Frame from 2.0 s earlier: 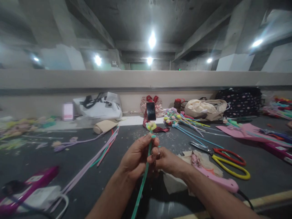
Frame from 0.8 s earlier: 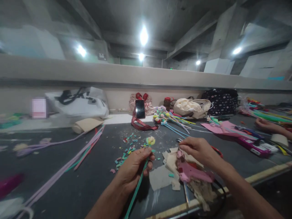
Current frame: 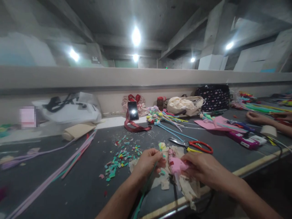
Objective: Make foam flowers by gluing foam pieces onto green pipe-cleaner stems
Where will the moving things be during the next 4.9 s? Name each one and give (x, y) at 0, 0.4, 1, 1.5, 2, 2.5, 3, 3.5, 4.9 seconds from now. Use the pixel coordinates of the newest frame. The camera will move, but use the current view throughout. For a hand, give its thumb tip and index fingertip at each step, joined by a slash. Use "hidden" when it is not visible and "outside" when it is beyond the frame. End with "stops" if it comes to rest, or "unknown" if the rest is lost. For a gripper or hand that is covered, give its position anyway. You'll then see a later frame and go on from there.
yellow foam flower on green pipe-cleaner stem: (154, 169) (161, 153) (152, 159) (145, 166) (144, 165) (144, 166) (145, 166) (146, 166) (149, 166)
pink hot glue gun: (177, 165) (194, 145) (196, 137) (182, 138) (180, 148) (178, 146) (178, 150) (182, 148) (169, 168)
left hand: (164, 154)/(163, 159) (165, 155)/(163, 160) (160, 146)/(159, 153) (155, 148)/(154, 156) (153, 146)/(150, 155) (152, 147)/(151, 156) (153, 148)/(153, 156) (154, 149)/(154, 158) (157, 150)/(156, 161)
right hand: (188, 170)/(183, 168) (203, 149)/(196, 148) (201, 144)/(195, 146) (187, 154)/(177, 148) (186, 155)/(181, 164) (183, 153)/(179, 163) (181, 157)/(179, 167) (184, 155)/(182, 165) (160, 156)/(159, 157)

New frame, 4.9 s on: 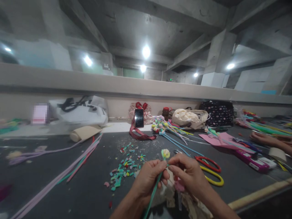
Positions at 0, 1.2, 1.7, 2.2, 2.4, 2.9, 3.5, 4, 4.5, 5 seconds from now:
yellow foam flower on green pipe-cleaner stem: (159, 178) (171, 167) (168, 169) (171, 164) (171, 166) (171, 169) (172, 172) (170, 167) (157, 173) (167, 169)
left hand: (168, 162)/(166, 174) (170, 173)/(167, 173) (164, 163)/(166, 173) (171, 167)/(169, 173) (171, 170)/(169, 180) (170, 173)/(167, 185) (171, 175)/(168, 187) (172, 169)/(167, 181) (162, 158)/(164, 162) (159, 157)/(161, 156)
right hand: (170, 168)/(169, 170) (178, 167)/(178, 172) (177, 167)/(178, 173) (180, 167)/(178, 171) (179, 166)/(178, 170) (179, 168)/(178, 172) (179, 170)/(179, 177) (182, 168)/(174, 164) (169, 171)/(167, 175) (164, 160)/(166, 167)

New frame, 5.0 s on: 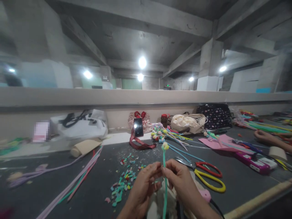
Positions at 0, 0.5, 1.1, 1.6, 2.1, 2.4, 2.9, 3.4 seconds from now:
yellow foam flower on green pipe-cleaner stem: (166, 178) (168, 182) (172, 191) (164, 202) (166, 199) (167, 196) (167, 195) (163, 198)
left hand: (158, 166)/(159, 165) (154, 170)/(153, 169) (148, 165)/(142, 180) (155, 178)/(155, 182) (151, 175)/(156, 177) (152, 179)/(152, 179) (150, 178)/(153, 171) (152, 177)/(150, 179)
right hand: (163, 169)/(165, 176) (164, 171)/(167, 178) (167, 170)/(170, 176) (158, 183)/(160, 188) (160, 182)/(162, 187) (162, 180)/(164, 186) (162, 179)/(165, 185) (156, 188)/(160, 195)

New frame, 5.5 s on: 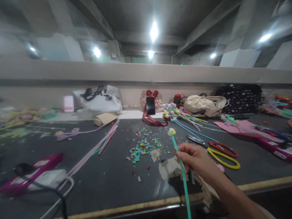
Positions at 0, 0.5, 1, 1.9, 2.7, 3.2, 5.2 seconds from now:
yellow foam flower on green pipe-cleaner stem: (182, 169) (182, 174) (182, 165) (172, 161) (161, 156) (165, 155) (157, 148)
right hand: (176, 154)/(178, 158) (175, 161)/(177, 166) (175, 155)/(176, 154) (175, 151)/(174, 152) unknown

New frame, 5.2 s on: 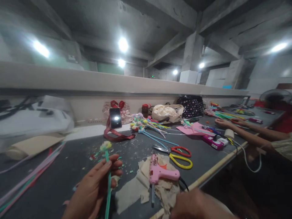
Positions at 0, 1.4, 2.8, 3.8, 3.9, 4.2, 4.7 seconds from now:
yellow foam flower on green pipe-cleaner stem: (109, 176) (120, 174) (122, 175) (108, 188) (106, 189) (101, 188) (108, 182)
left hand: (115, 164)/(117, 158) (126, 171)/(129, 168) (131, 171)/(132, 171) (120, 166)/(124, 165) (116, 165)/(121, 164) (117, 159)/(121, 164) (123, 156)/(123, 161)
right hand: (173, 197)/(167, 192) (178, 146)/(178, 145) unknown

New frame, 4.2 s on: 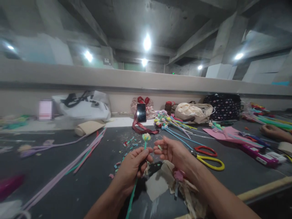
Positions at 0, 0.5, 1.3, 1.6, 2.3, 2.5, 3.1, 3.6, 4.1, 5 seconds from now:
yellow foam flower on green pipe-cleaner stem: (139, 171) (143, 168) (142, 165) (143, 166) (146, 173) (148, 177) (154, 170) (165, 160) stops
pink hot glue gun: (179, 176) (179, 176) (179, 176) (179, 176) (179, 176) (179, 176) (181, 169) (183, 168) (208, 147) (209, 157)
small green foam piece: (159, 147) (159, 149) (156, 157) (157, 158) (160, 159) (163, 163) hidden hidden hidden hidden
left hand: (150, 149)/(153, 155) (155, 147)/(155, 153) (156, 152)/(154, 161) (156, 155)/(154, 164) (160, 158)/(157, 165) (163, 161)/(160, 166) (169, 162)/(169, 171) (175, 160)/(173, 165) (176, 157)/(173, 163) (178, 158)/(175, 165)
right hand: (162, 139)/(157, 145) (160, 152)/(158, 145) (159, 158)/(158, 163) (159, 158)/(159, 163) (163, 159)/(164, 164) (164, 162)/(165, 165) (194, 178)/(191, 170) (195, 175)/(191, 168) (218, 148)/(210, 152) (218, 163)/(205, 175)

